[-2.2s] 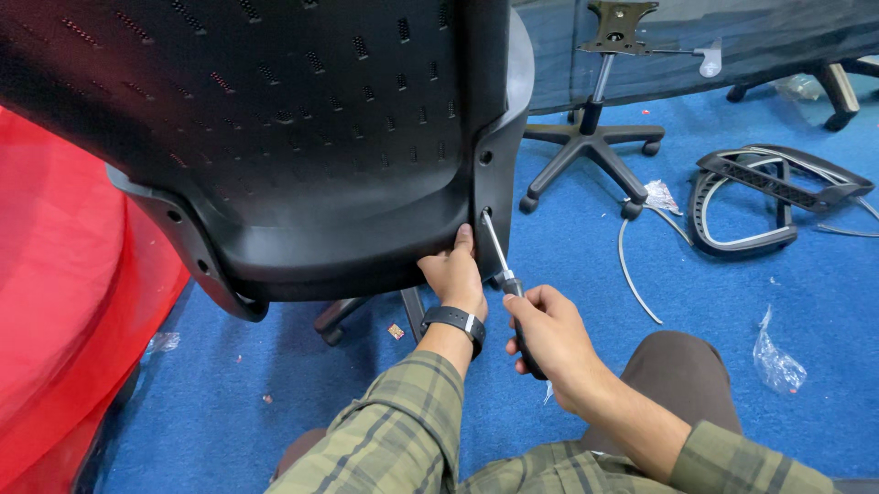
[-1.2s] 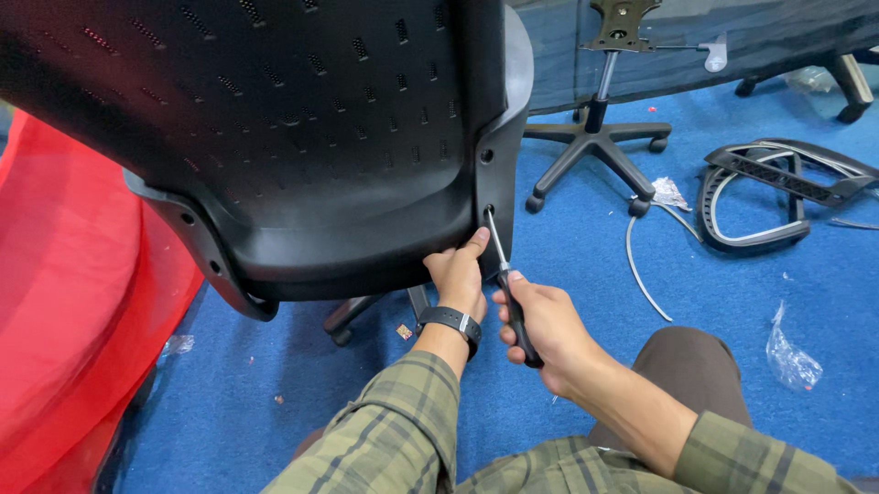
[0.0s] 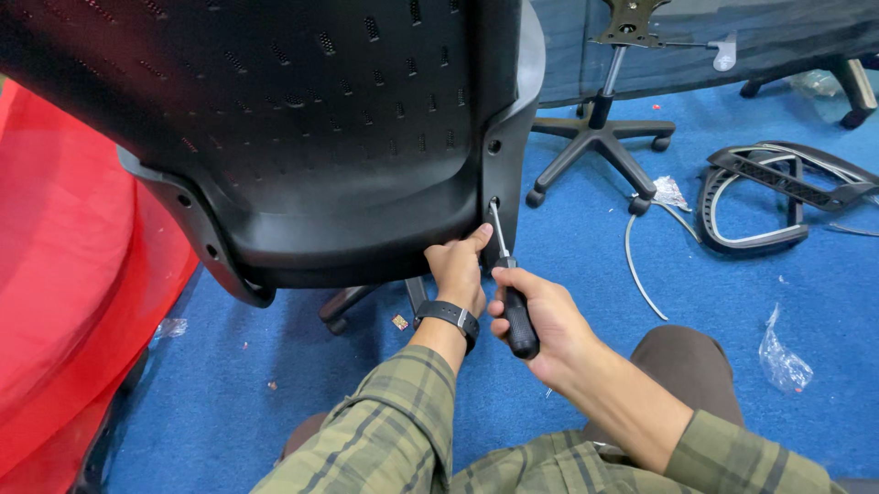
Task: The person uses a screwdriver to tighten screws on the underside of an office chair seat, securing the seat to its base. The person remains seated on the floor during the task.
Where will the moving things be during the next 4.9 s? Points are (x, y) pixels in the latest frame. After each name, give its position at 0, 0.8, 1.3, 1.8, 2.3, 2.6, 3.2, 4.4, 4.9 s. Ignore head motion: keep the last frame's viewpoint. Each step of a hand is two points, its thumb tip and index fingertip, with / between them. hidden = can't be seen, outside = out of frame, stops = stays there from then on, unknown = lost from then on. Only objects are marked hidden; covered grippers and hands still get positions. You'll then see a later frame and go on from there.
left hand: (486, 226)/(476, 225) (486, 225)/(476, 229) (486, 227)/(458, 223) (485, 224)/(455, 215) (482, 225)/(447, 215) (480, 221)/(446, 217) (481, 216)/(440, 220) (460, 225)/(448, 226) (465, 236)/(450, 233)
right hand: (501, 266)/(502, 284) (526, 250)/(511, 271) (503, 270)/(492, 291) (506, 267)/(493, 286) (502, 272)/(492, 289) (500, 276)/(508, 282) (501, 269)/(503, 278) (503, 278)/(507, 284) (501, 284)/(505, 290)

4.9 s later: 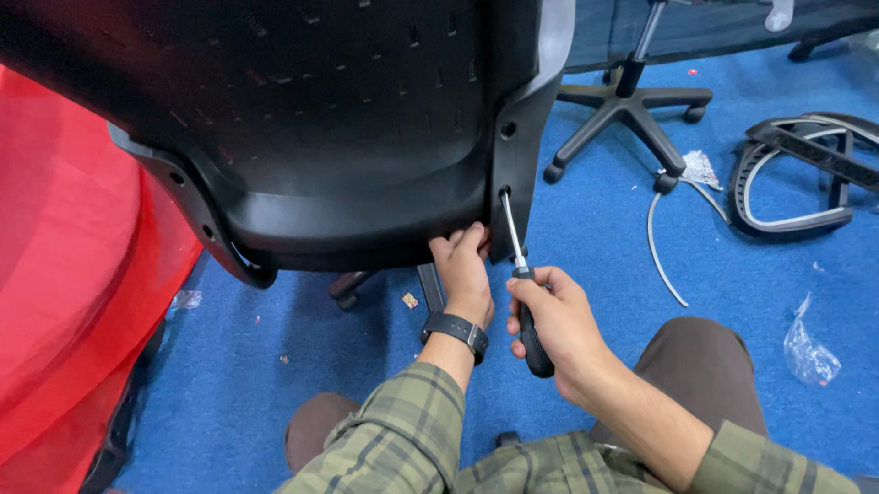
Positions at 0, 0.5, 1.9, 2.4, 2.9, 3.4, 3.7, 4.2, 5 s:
black-handled screwdriver: (525, 283) (528, 290) (534, 295) (532, 284) (535, 275) (554, 269) (540, 275) stops
left hand: (477, 225)/(461, 221) (497, 225)/(459, 218) (497, 219)/(460, 219) (495, 219)/(457, 215) (496, 218)/(457, 212) (489, 206)/(459, 213) (486, 207)/(458, 209) (493, 206)/(457, 210) (497, 209)/(460, 212)
right hand: (513, 282)/(517, 288) (513, 286)/(517, 293) (527, 279)/(524, 308) (519, 279)/(528, 298) (535, 251)/(529, 279) (537, 268)/(552, 292) (538, 241)/(527, 274) (533, 268)/(536, 286) (533, 263)/(535, 292)

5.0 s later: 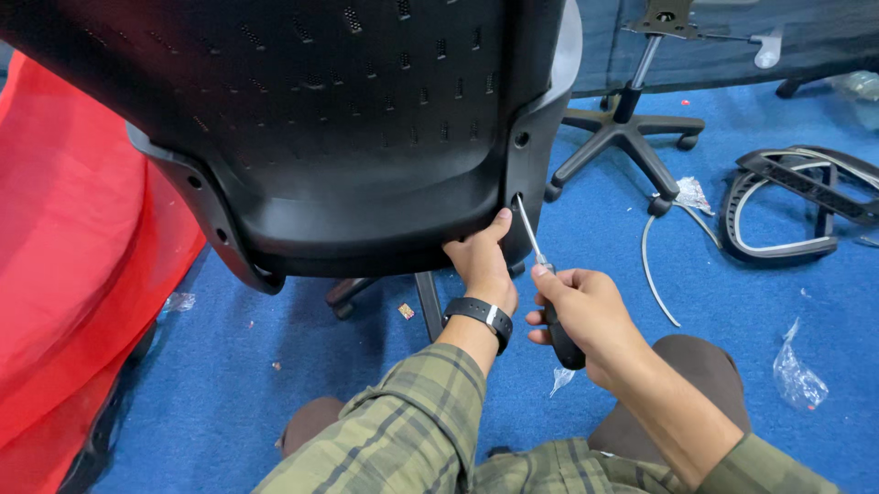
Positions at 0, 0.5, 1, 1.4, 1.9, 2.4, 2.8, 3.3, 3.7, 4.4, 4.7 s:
right hand: (540, 265)/(541, 295) (542, 250)/(535, 271) (540, 274)/(547, 290) (538, 296)/(546, 289) (541, 275)/(543, 288) (538, 278)/(538, 292) (537, 272)/(527, 293) (532, 276)/(537, 291) (550, 253)/(528, 277) (540, 263)/(525, 286) (532, 270)/(530, 284)

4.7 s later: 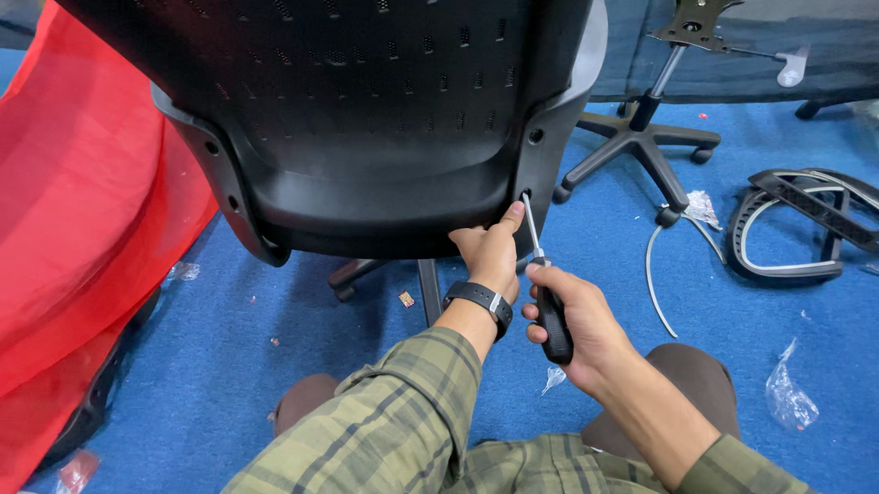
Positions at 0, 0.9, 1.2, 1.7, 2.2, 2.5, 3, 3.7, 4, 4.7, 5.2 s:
left hand: (518, 205)/(477, 206) (518, 204)/(475, 205) (516, 204)/(474, 207) (515, 203)/(474, 210) (512, 201)/(473, 211) (513, 200)/(473, 212) (513, 201)/(476, 209) (512, 200)/(478, 211) (492, 196)/(472, 208) (484, 185)/(498, 188) (495, 202)/(498, 197)
right hand: (536, 269)/(533, 282) (533, 273)/(539, 283) (545, 266)/(537, 285) (533, 274)/(535, 285) (554, 256)/(533, 275) (533, 270)/(535, 279) (546, 257)/(526, 277) (542, 265)/(523, 287) (556, 254)/(533, 275) (558, 246)/(534, 265) (548, 264)/(551, 283)

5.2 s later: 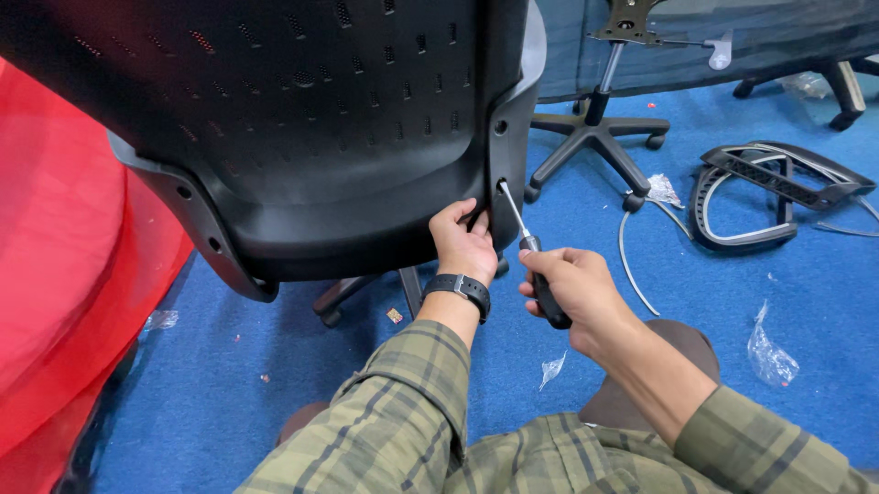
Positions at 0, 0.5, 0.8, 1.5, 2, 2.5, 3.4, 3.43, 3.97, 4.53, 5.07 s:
left hand: (468, 202)/(470, 198) (466, 209)/(465, 205) (467, 209)/(466, 206) (467, 209)/(462, 213) (467, 210)/(465, 208) (468, 209)/(476, 197) (471, 199)/(466, 196) (470, 200)/(463, 196) (469, 196)/(467, 203) (493, 197)/(475, 205) (490, 197)/(479, 199)
right hand: (524, 251)/(530, 270) (537, 225)/(524, 247) (522, 254)/(530, 263) (527, 246)/(533, 255) (540, 224)/(527, 251) (527, 248)/(537, 265) (531, 238)/(526, 271) (530, 239)/(526, 272) (525, 246)/(525, 273) (515, 261)/(533, 269) (510, 277)/(534, 259)

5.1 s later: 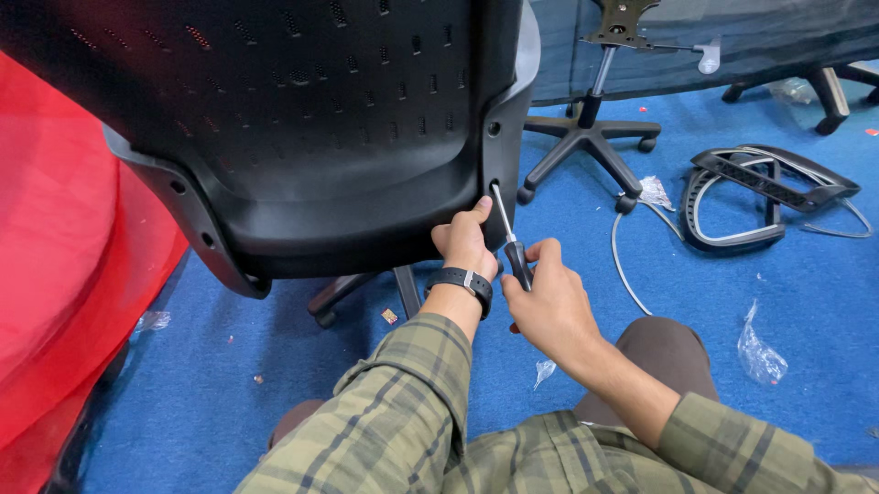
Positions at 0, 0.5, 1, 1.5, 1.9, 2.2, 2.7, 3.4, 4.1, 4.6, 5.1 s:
right hand: (506, 277)/(529, 259) (532, 223)/(517, 244) (522, 243)/(509, 265) (522, 250)/(508, 269) (509, 252)/(510, 267) (525, 242)/(508, 269) (519, 235)/(511, 262) (519, 239)/(507, 264) (535, 221)/(512, 241) (520, 240)/(515, 264) (534, 226)/(512, 247)

